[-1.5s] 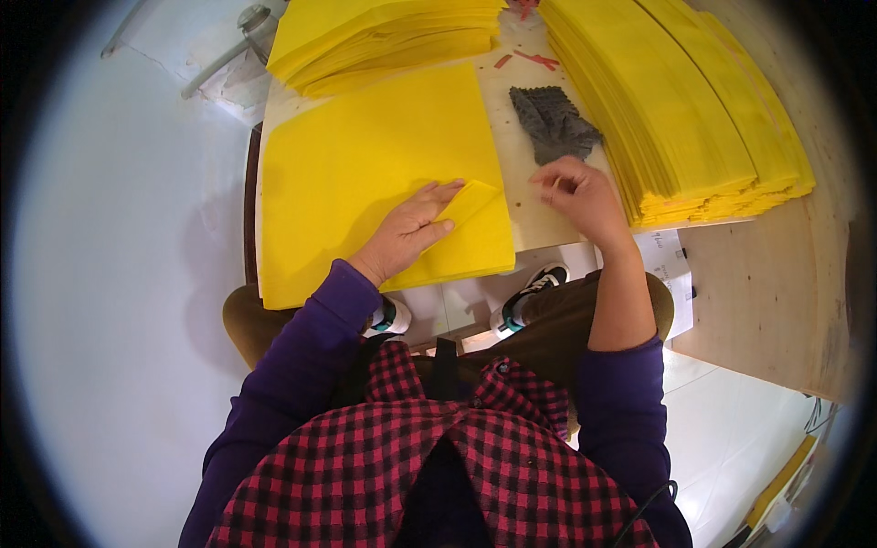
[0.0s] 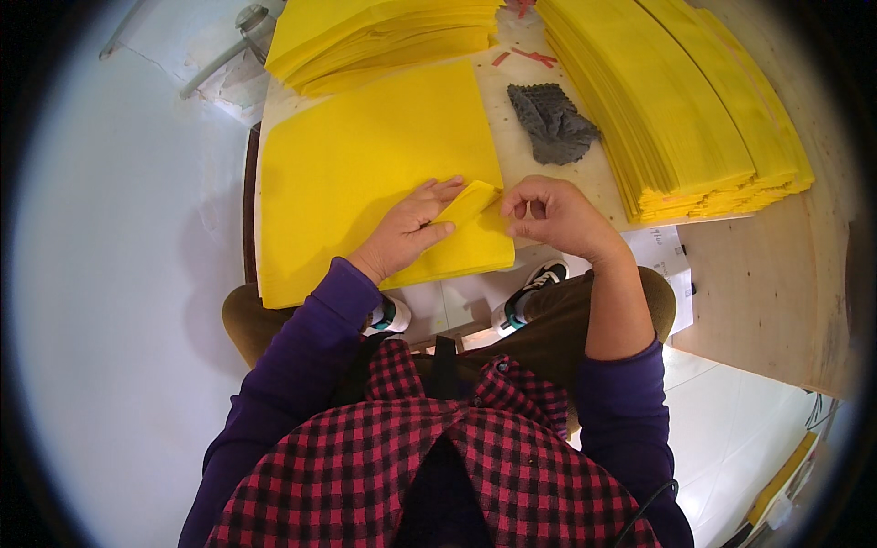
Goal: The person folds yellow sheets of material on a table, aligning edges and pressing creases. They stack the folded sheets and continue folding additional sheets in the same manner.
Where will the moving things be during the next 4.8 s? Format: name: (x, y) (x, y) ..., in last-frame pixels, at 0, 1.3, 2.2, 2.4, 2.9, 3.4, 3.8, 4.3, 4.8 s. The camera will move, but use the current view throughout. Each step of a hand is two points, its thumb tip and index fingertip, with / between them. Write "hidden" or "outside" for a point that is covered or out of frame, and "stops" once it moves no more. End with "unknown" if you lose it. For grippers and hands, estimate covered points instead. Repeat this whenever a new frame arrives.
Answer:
left hand: (452, 230)/(468, 207) (453, 227)/(463, 211) (454, 228)/(463, 216) (456, 230)/(466, 210) (459, 237)/(471, 205) (461, 253)/(472, 201) (455, 244)/(471, 202) (452, 238)/(467, 208) (449, 228)/(465, 204)
right hand: (510, 228)/(510, 215) (553, 155)/(558, 150) (504, 241)/(504, 232) (501, 233)/(504, 226) (493, 217)/(499, 216) (491, 211)/(499, 210) (489, 208)/(496, 208) (494, 208)/(498, 184) (514, 223)/(516, 202)

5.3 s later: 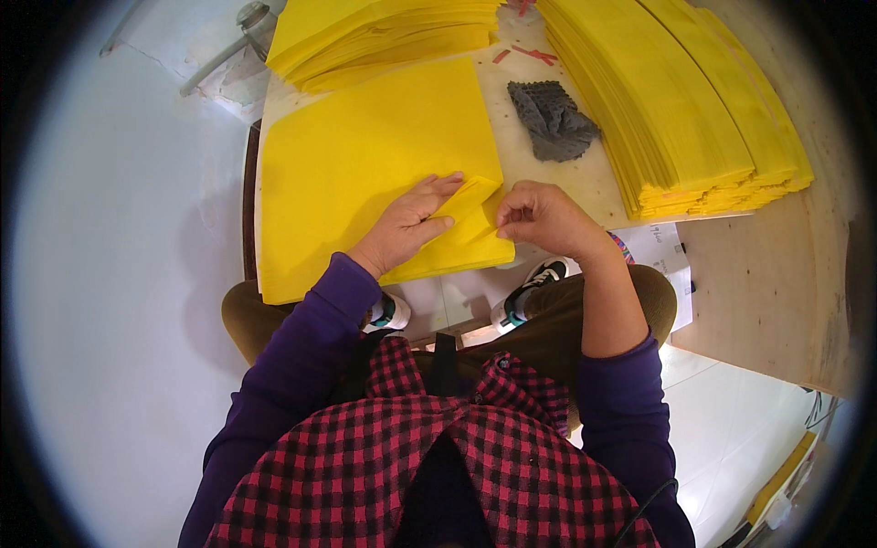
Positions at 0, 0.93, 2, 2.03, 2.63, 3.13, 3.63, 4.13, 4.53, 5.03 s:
left hand: (451, 222)/(465, 202) (457, 253)/(472, 197) (444, 237)/(468, 199) (446, 238)/(470, 198) (448, 245)/(471, 196) (442, 241)/(473, 189) (445, 241)/(478, 184) (456, 250)/(474, 198) (458, 244)/(473, 202) (295, 276)/(296, 232)
right hand: (505, 237)/(506, 223) (488, 212)/(499, 206) (502, 231)/(503, 222) (501, 230)/(503, 222) (487, 210)/(496, 201) (506, 220)/(499, 184) (503, 221)/(514, 152) (491, 227)/(507, 156) (498, 224)/(480, 187) (497, 219)/(483, 197)

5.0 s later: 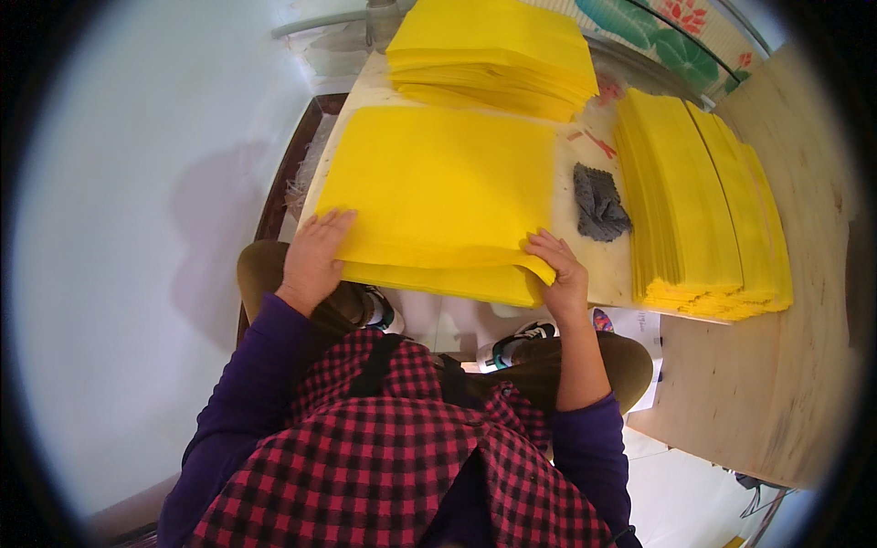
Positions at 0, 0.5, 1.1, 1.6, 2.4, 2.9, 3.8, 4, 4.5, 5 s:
bunch of yellow sheets: (438, 188) (422, 196) (421, 192) (423, 191) (429, 174) (430, 173) (435, 171) (434, 171) (431, 175) (437, 170)
left hand: (334, 253)/(355, 214) (325, 233)/(320, 195) (329, 232)/(337, 203) (327, 232)/(335, 221) (326, 210)/(327, 215) (323, 207)/(325, 213) (327, 206)/(323, 216) (328, 206)/(324, 214) stops
right hand: (529, 269)/(527, 247) (540, 275)/(535, 250) (544, 274)/(550, 240) (548, 270)/(544, 255) (557, 231)/(557, 226) (557, 225)/(556, 221) (551, 219)/(561, 213) (550, 221)/(566, 209) (550, 224)/(567, 208) (557, 220)/(572, 205)

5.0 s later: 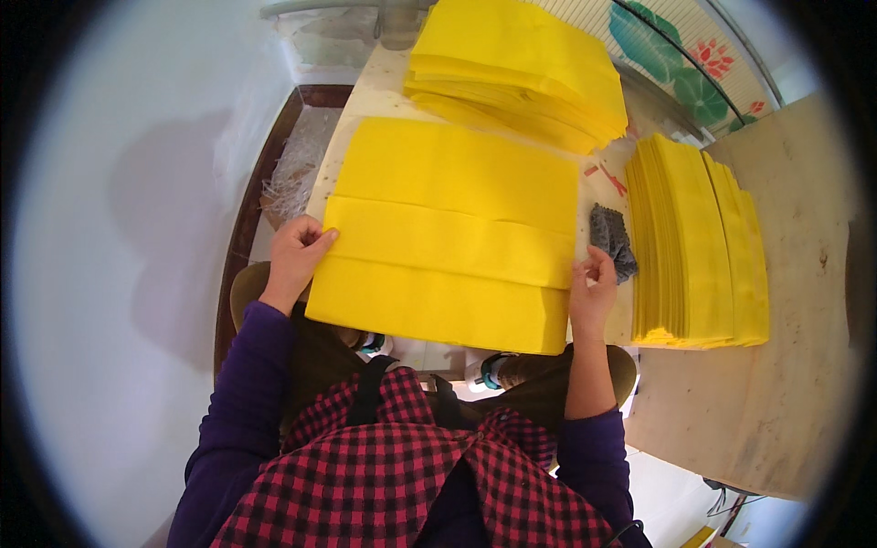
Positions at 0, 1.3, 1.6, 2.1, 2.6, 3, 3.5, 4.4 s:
left hand: (331, 234)/(318, 240) (333, 228)/(324, 231) (375, 241)/(380, 212) (437, 260)/(417, 211) (395, 245)/(370, 199) unknown
right hand: (572, 262)/(587, 247) (507, 258)/(553, 232) (506, 257)/(552, 230) (508, 254)/(553, 230) (426, 266)/(463, 221) (512, 280)/(555, 251) (525, 284)/(565, 258) (576, 274)/(562, 283)

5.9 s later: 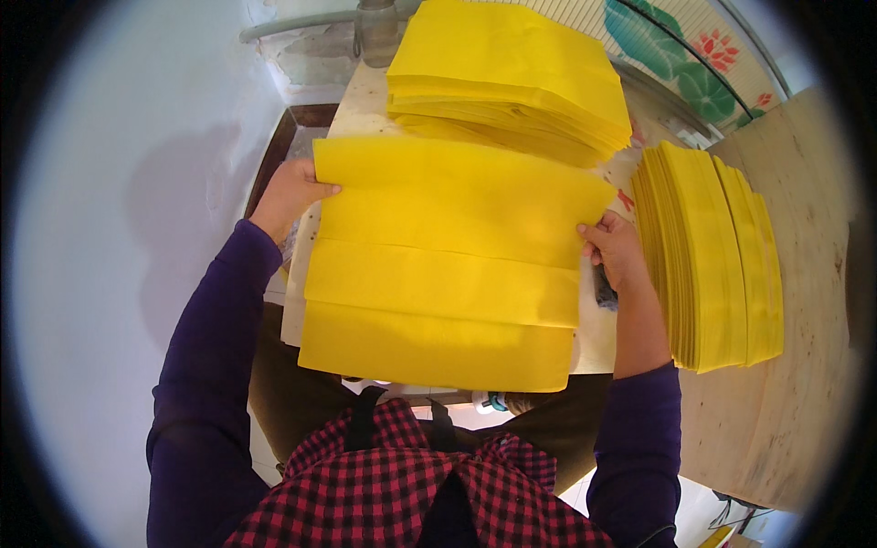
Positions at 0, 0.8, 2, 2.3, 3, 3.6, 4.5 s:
bunch of yellow sheets: (452, 226) (446, 251) stops
left hand: (336, 187)/(343, 176) (332, 229)/(335, 222) (328, 198)/(349, 184) (449, 252)/(458, 208) unknown
right hand: (580, 225)/(583, 223) (574, 263)/(577, 262) (571, 267)/(575, 266) (569, 263)/(571, 264) (581, 253)/(590, 229) (575, 247)/(582, 229) (588, 242)/(575, 235)

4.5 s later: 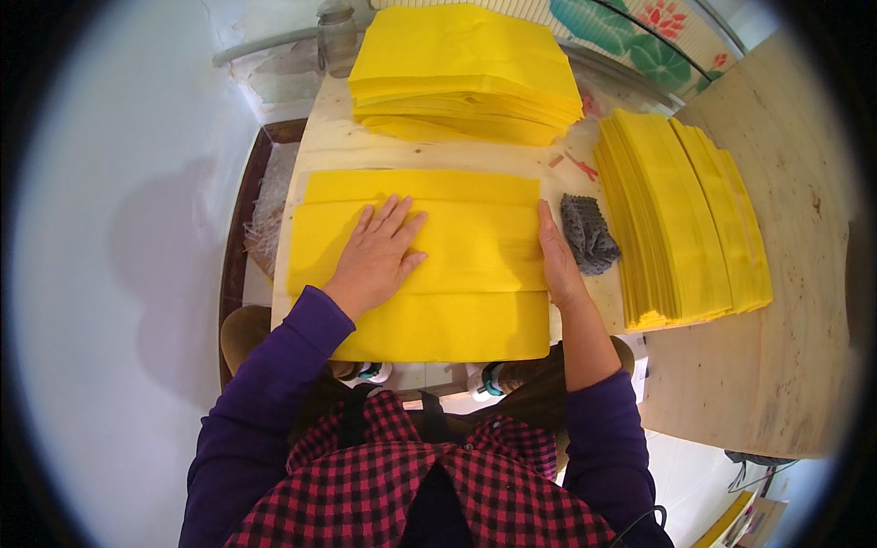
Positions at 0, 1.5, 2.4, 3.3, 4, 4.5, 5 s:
left hand: (418, 255)/(419, 215) (480, 235)/(463, 198) (375, 225)/(346, 189) (302, 221)/(275, 192) (346, 227)/(327, 194) (322, 246)/(303, 210) (381, 324)/(408, 316)
right hand: (551, 209)/(542, 208) (489, 235)/(522, 206) (377, 237)/(410, 196) (486, 228)/(524, 201) (506, 226)/(520, 198) (504, 214)/(511, 200) (525, 224)/(532, 214)

